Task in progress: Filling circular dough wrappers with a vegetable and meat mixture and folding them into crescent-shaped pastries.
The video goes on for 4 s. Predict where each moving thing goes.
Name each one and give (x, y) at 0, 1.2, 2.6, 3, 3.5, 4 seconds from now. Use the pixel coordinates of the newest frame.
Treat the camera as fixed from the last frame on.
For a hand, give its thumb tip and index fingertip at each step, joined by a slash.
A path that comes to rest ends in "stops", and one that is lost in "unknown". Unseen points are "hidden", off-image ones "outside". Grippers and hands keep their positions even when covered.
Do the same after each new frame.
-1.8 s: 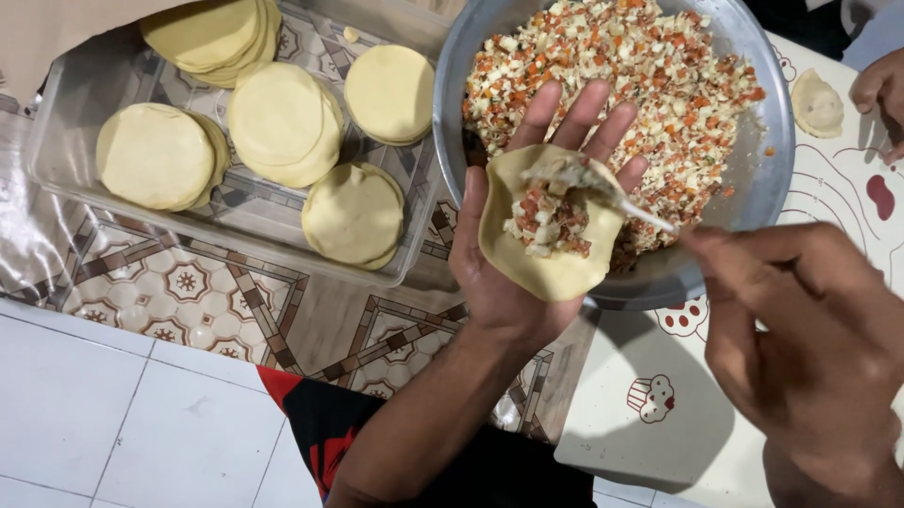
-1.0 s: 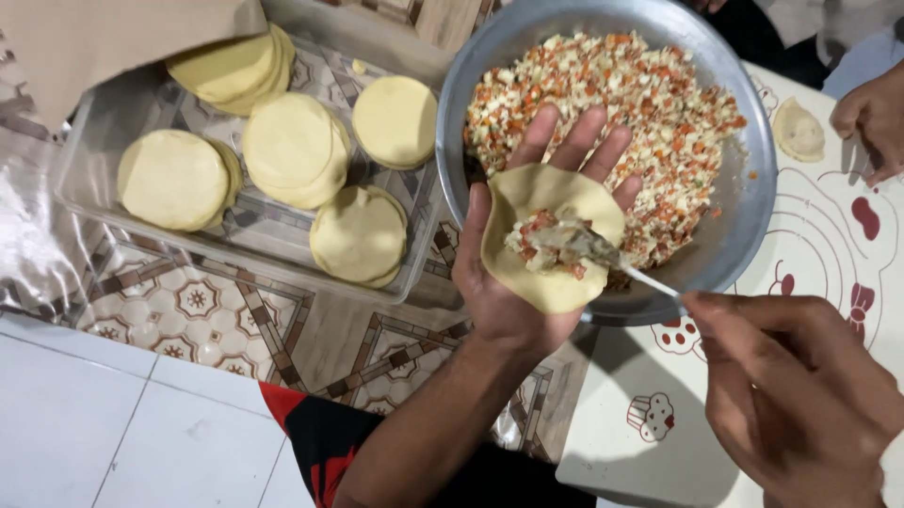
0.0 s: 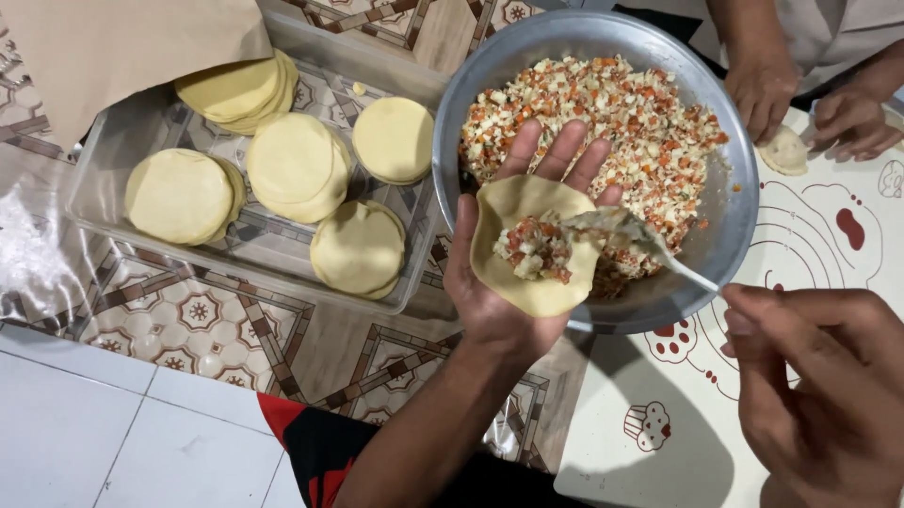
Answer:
round dough wrapper with filling: (535, 246) (470, 235) (477, 238) (481, 236) (479, 239) (473, 236)
white plastic spoon: (664, 257) (637, 213) (634, 267) (621, 251) (591, 249) (632, 238)
left hand: (464, 194)/(533, 122) (402, 197)/(451, 125) (413, 195)/(458, 129) (417, 194)/(462, 129) (416, 196)/(461, 131) (409, 196)/(454, 131)
right hand: (745, 317)/(743, 287) (686, 220)/(668, 205) (660, 264)/(647, 256) (653, 246)/(638, 238) (613, 248)/(597, 240) (681, 242)/(667, 229)

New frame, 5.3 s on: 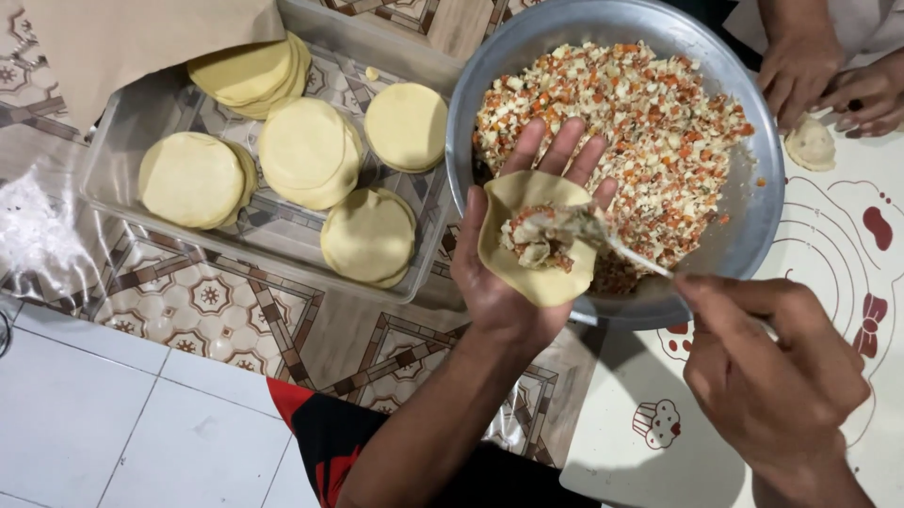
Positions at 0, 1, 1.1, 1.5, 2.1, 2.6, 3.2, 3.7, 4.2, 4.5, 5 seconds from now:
round dough wrapper with filling: (538, 237) (542, 231) (543, 230) (545, 234) (546, 240) (547, 250) (543, 263) (527, 269) (510, 263) (502, 263) (491, 268)
white plastic spoon: (614, 244) (661, 245) (703, 262) (646, 246) (746, 225) (654, 243) (675, 283) stops
left hand: (474, 185)/(538, 124) (475, 181)/(546, 108) (477, 179)/(546, 110) (479, 181)/(555, 113) (482, 188)/(546, 124) (478, 203)/(549, 127) (473, 210)/(545, 137) (455, 223)/(531, 147) (419, 242)/(530, 173) (544, 281)/(539, 183) (542, 277)/(531, 200)
right hand: (738, 277)/(691, 280) (775, 302)/(729, 285) (788, 327)/(762, 305) (715, 285)/(713, 276) (768, 265)/(776, 242) (681, 267)/(666, 248) (554, 375)/(560, 363) (546, 355)/(532, 338) (541, 280)/(558, 283) (546, 271)/(573, 286) (545, 284)/(568, 284)

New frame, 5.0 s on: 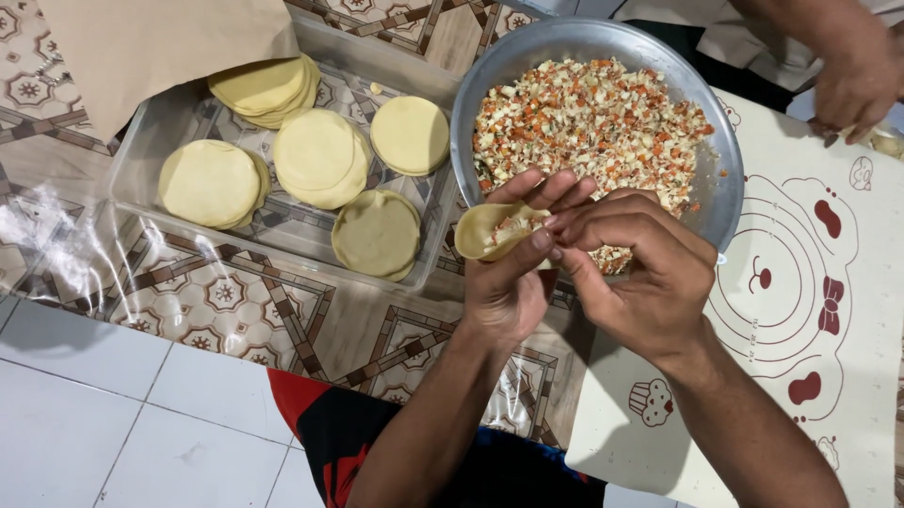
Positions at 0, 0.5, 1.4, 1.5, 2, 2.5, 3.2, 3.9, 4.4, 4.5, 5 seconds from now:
round dough wrapper with filling: (506, 233) (510, 241) (522, 230) (523, 231) (528, 234) (523, 231) (531, 234) (538, 239) (549, 249) (549, 249) (558, 255)
left hand: (549, 239)/(537, 175) (556, 249)/(548, 191) (562, 246)/(559, 188) (573, 251)/(559, 202) (573, 241)/(557, 223) (569, 240)/(563, 207) (579, 248)/(569, 214) (581, 249)/(569, 216) (573, 245)/(566, 229) stops
right hand: (554, 242)/(573, 241) (559, 233)/(589, 221) (563, 243)/(564, 220) (566, 241)/(566, 215) (570, 242)/(568, 216) (569, 240)/(556, 217) (581, 245)/(586, 197) (576, 240)/(569, 220) (578, 242)/(581, 222) (578, 259)/(579, 225) (587, 238)/(600, 224)

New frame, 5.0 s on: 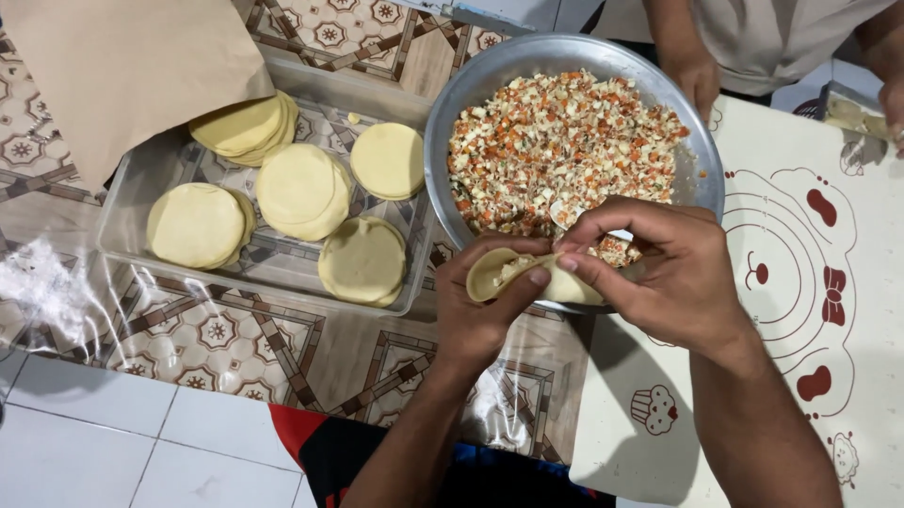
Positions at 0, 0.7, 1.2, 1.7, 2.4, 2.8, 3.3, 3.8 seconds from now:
round dough wrapper with filling: (531, 278) (588, 290) (725, 299) (746, 295) (779, 264) (790, 267) (801, 259) (762, 235)
left hand: (549, 270)/(540, 249) (595, 275)/(592, 263) (760, 286)/(747, 260) (786, 287)/(771, 271) (809, 251)/(804, 242) (828, 251)/(820, 245) (811, 234)/(807, 231) (758, 201)/(764, 200)
right hand: (558, 259)/(569, 245) (609, 272)/(620, 263) (747, 287)/(766, 281) (767, 299)/(760, 263) (789, 254)/(780, 247) (793, 258)/(788, 252) (806, 244)/(801, 239) (749, 221)/(747, 215)

